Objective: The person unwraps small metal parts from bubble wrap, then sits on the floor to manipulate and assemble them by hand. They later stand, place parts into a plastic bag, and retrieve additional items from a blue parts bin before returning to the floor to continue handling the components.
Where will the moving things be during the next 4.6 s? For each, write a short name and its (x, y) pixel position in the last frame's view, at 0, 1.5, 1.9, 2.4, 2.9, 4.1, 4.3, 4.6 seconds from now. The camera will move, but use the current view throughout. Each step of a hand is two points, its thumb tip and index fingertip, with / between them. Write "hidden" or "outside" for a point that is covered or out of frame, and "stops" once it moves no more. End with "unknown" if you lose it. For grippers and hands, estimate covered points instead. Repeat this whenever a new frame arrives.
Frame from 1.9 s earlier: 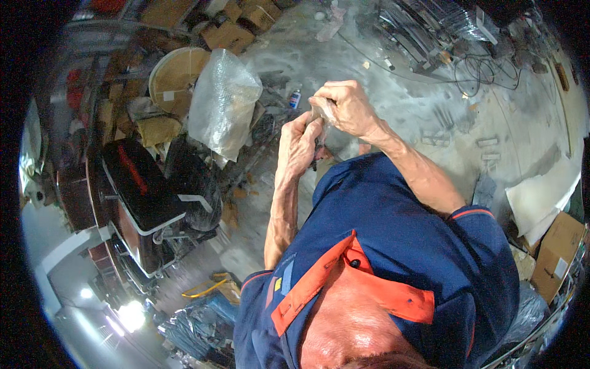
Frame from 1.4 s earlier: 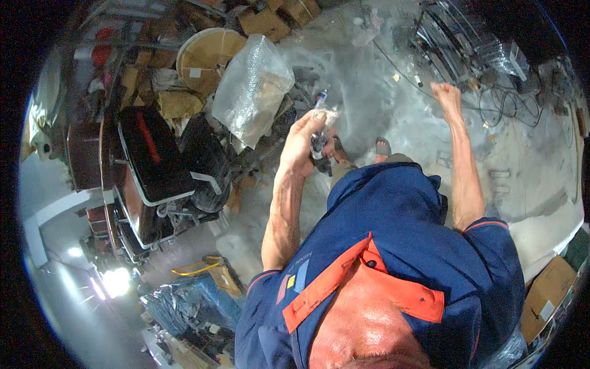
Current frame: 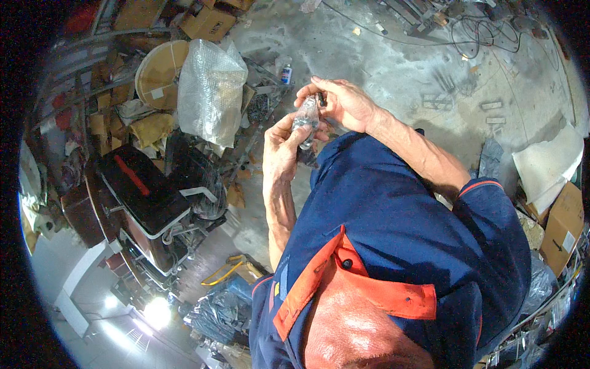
small clear plastic hardware bag: (308, 118) (272, 119) (284, 102) (267, 86) (260, 78) (221, 89) (219, 87) (215, 92)
bunch of round silver caps and bolts: hidden hidden hidden hidden hidden (228, 111) (221, 113) (221, 121)
left hand: (310, 124)/(310, 112) (237, 120)/(248, 105) (243, 109)/(255, 98) (249, 80)/(263, 73) (240, 82)/(263, 69) (205, 87)/(220, 69) (207, 87)/(221, 71) (201, 91)/(213, 75)
right hand: (317, 77)/(303, 96) (301, 126)/(294, 121) (310, 98)/(318, 103) (274, 83)/(277, 74) (267, 58)/(279, 69) (227, 123)/(225, 112) (221, 121)/(222, 109) (222, 115)/(223, 124)

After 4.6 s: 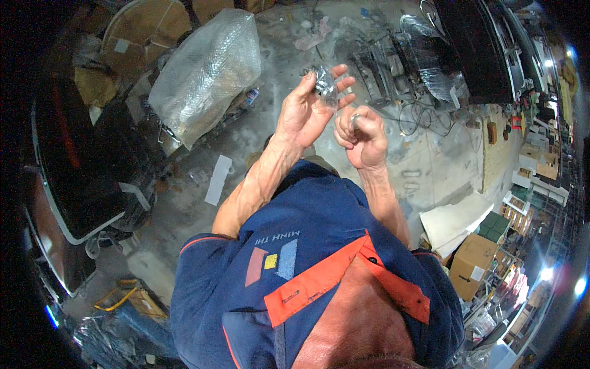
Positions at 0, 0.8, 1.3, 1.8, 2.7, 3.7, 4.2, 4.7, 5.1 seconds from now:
small clear plastic hardware bag: (323, 83) (320, 82) (321, 89) (324, 94) (324, 98) (316, 94) (307, 89) (312, 86) (313, 89)
bunch of round silver caps and bolts: (355, 121) (349, 118) hidden hidden (350, 126) (342, 122) stops
left hand: (309, 71)/(333, 68) (310, 74)/(320, 70) (311, 78)/(320, 74) (316, 85)/(325, 81) (318, 90)/(323, 87) (315, 89)/(320, 85) (318, 93)/(316, 86) (322, 101)/(322, 81) (323, 111)/(322, 84)
right hand: (366, 118)/(354, 124) (332, 98)/(335, 96) (334, 107)/(334, 108) (332, 109)/(333, 111) (332, 111)/(335, 119) (325, 115)/(331, 110) (329, 115)/(327, 102) (325, 112)/(329, 98) (328, 112)/(333, 97)

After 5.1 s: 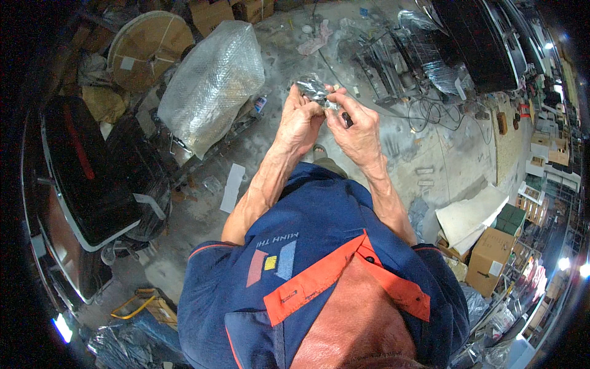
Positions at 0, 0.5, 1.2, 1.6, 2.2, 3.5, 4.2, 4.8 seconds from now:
small clear plastic hardware bag: (313, 90) (310, 92) (314, 100) (307, 101) (311, 100) (271, 163) (297, 121) (312, 101)
bunch of round silver caps and bolts: (347, 119) (345, 120) (351, 118) (341, 126) (335, 115) hidden hidden hidden
left hand: (324, 112)/(321, 85) (321, 97)/(316, 88) (327, 101)/(322, 94) (316, 98)/(321, 100) (297, 86)/(312, 90) (266, 147)/(277, 154) (290, 112)/(302, 116) (308, 96)/(313, 99)
right hand: (329, 112)/(332, 97) (330, 115)/(335, 104) (336, 106)/(340, 98) (324, 121)/(328, 109) (358, 105)/(354, 109) (312, 143)/(304, 147) (319, 189)/(320, 194) (320, 134)/(315, 137)

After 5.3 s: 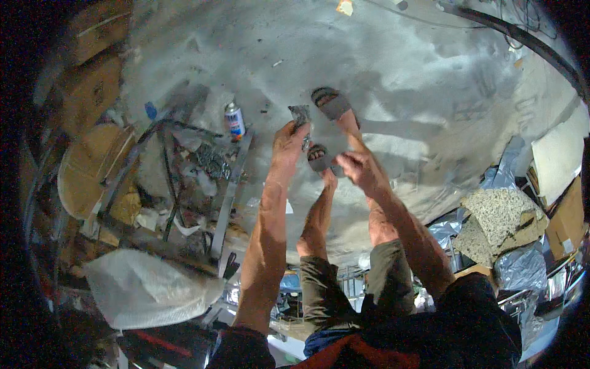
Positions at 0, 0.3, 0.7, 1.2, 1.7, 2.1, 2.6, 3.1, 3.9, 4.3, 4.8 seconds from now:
small clear plastic hardware bag: (301, 123) (330, 101) (342, 82) (358, 80) (349, 74) (337, 75) (345, 76) (357, 76) (362, 77) stops
handful of black bolts and silver fittings: hidden hidden hidden hidden (344, 64) (328, 64) (331, 68) (327, 67) (313, 62) (319, 66) (321, 67)
left hand: (306, 125)/(308, 125) (334, 114)/(332, 113) (324, 71)/(335, 71) (340, 49)/(350, 53) (341, 52)/(349, 55) (328, 57)/(331, 56) (336, 60)/(340, 60) (329, 56)/(335, 59) (311, 50)/(320, 54) (320, 55)/(327, 59) (321, 55)/(332, 60)
right hand: (338, 156)/(334, 159) (355, 85)/(355, 103) (349, 66)/(344, 68) (374, 61)/(366, 57) (368, 46)/(366, 48) (343, 68)/(342, 58) (355, 68)/(354, 62) (357, 70)/(358, 64) (331, 79)/(332, 77) (336, 67)/(333, 64) (350, 70)/(345, 65)

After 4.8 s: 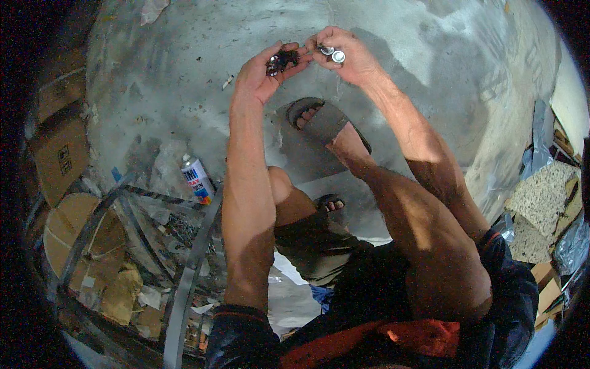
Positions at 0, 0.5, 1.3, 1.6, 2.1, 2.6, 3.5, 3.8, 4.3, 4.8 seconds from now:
handful of black bolts and silver fittings: (282, 62) (285, 67) (284, 63) (287, 61) (284, 62) (257, 58) (253, 56) (257, 56) (263, 54) (250, 77)
bunch of round silver caps and bolts: (334, 54) (309, 46) (315, 44) (336, 46) (318, 45) (310, 46) (292, 48) (286, 45) (301, 40) (336, 65)
left hand: (277, 43)/(295, 48) (278, 39)/(298, 52) (272, 34)/(298, 46) (271, 33)/(298, 44) (273, 33)/(295, 42) (255, 44)/(263, 37) (220, 38)/(258, 30) (205, 45)/(263, 27) (211, 42)/(271, 27) (196, 152)/(205, 154)
right hand: (320, 40)/(311, 39) (301, 53)/(301, 51) (296, 55)/(296, 49) (333, 33)/(315, 33) (300, 51)/(293, 45) (310, 37)/(310, 35) (269, 53)/(271, 53) (265, 48)/(256, 38) (275, 39)/(269, 29) (318, 41)/(310, 54)

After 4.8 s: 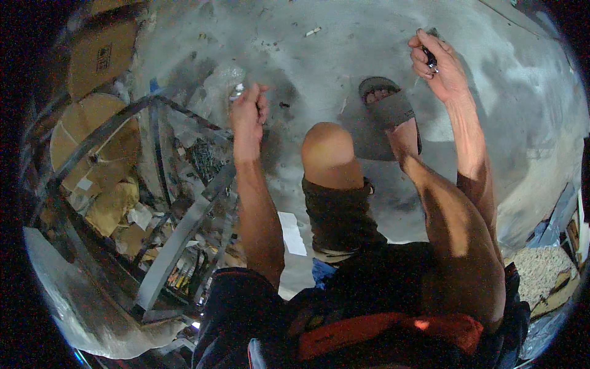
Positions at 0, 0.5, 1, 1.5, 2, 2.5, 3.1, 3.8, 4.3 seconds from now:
small clear plastic hardware bag: (441, 42) (441, 42) (441, 42) (441, 42) (441, 42) (448, 43) (447, 42) (453, 50) (456, 50)
handful of black bolts and silver fittings: (345, 34) (324, 49) (305, 65) (348, 52) (385, 45) (414, 42) (411, 43) hidden hidden
bunch of round silver caps and bolts: (431, 61) (426, 91) (441, 86) (456, 81) (442, 63) hidden hidden hidden hidden
left hand: (255, 84)/(263, 90) (282, 103)/(280, 109) (300, 53)/(309, 51) (402, 38)/(398, 43) (410, 52)/(411, 46) (414, 45)/(415, 37) (412, 47)/(409, 40) (406, 36)/(399, 37) (446, 62)/(438, 63)
right hand: (423, 33)/(410, 40) (415, 62)/(406, 72) (415, 49)/(421, 47) (459, 66)/(450, 68) (434, 55)/(431, 51) (434, 58)/(435, 53) (424, 55)/(433, 54) (473, 74)/(469, 72) (467, 63)/(465, 59)

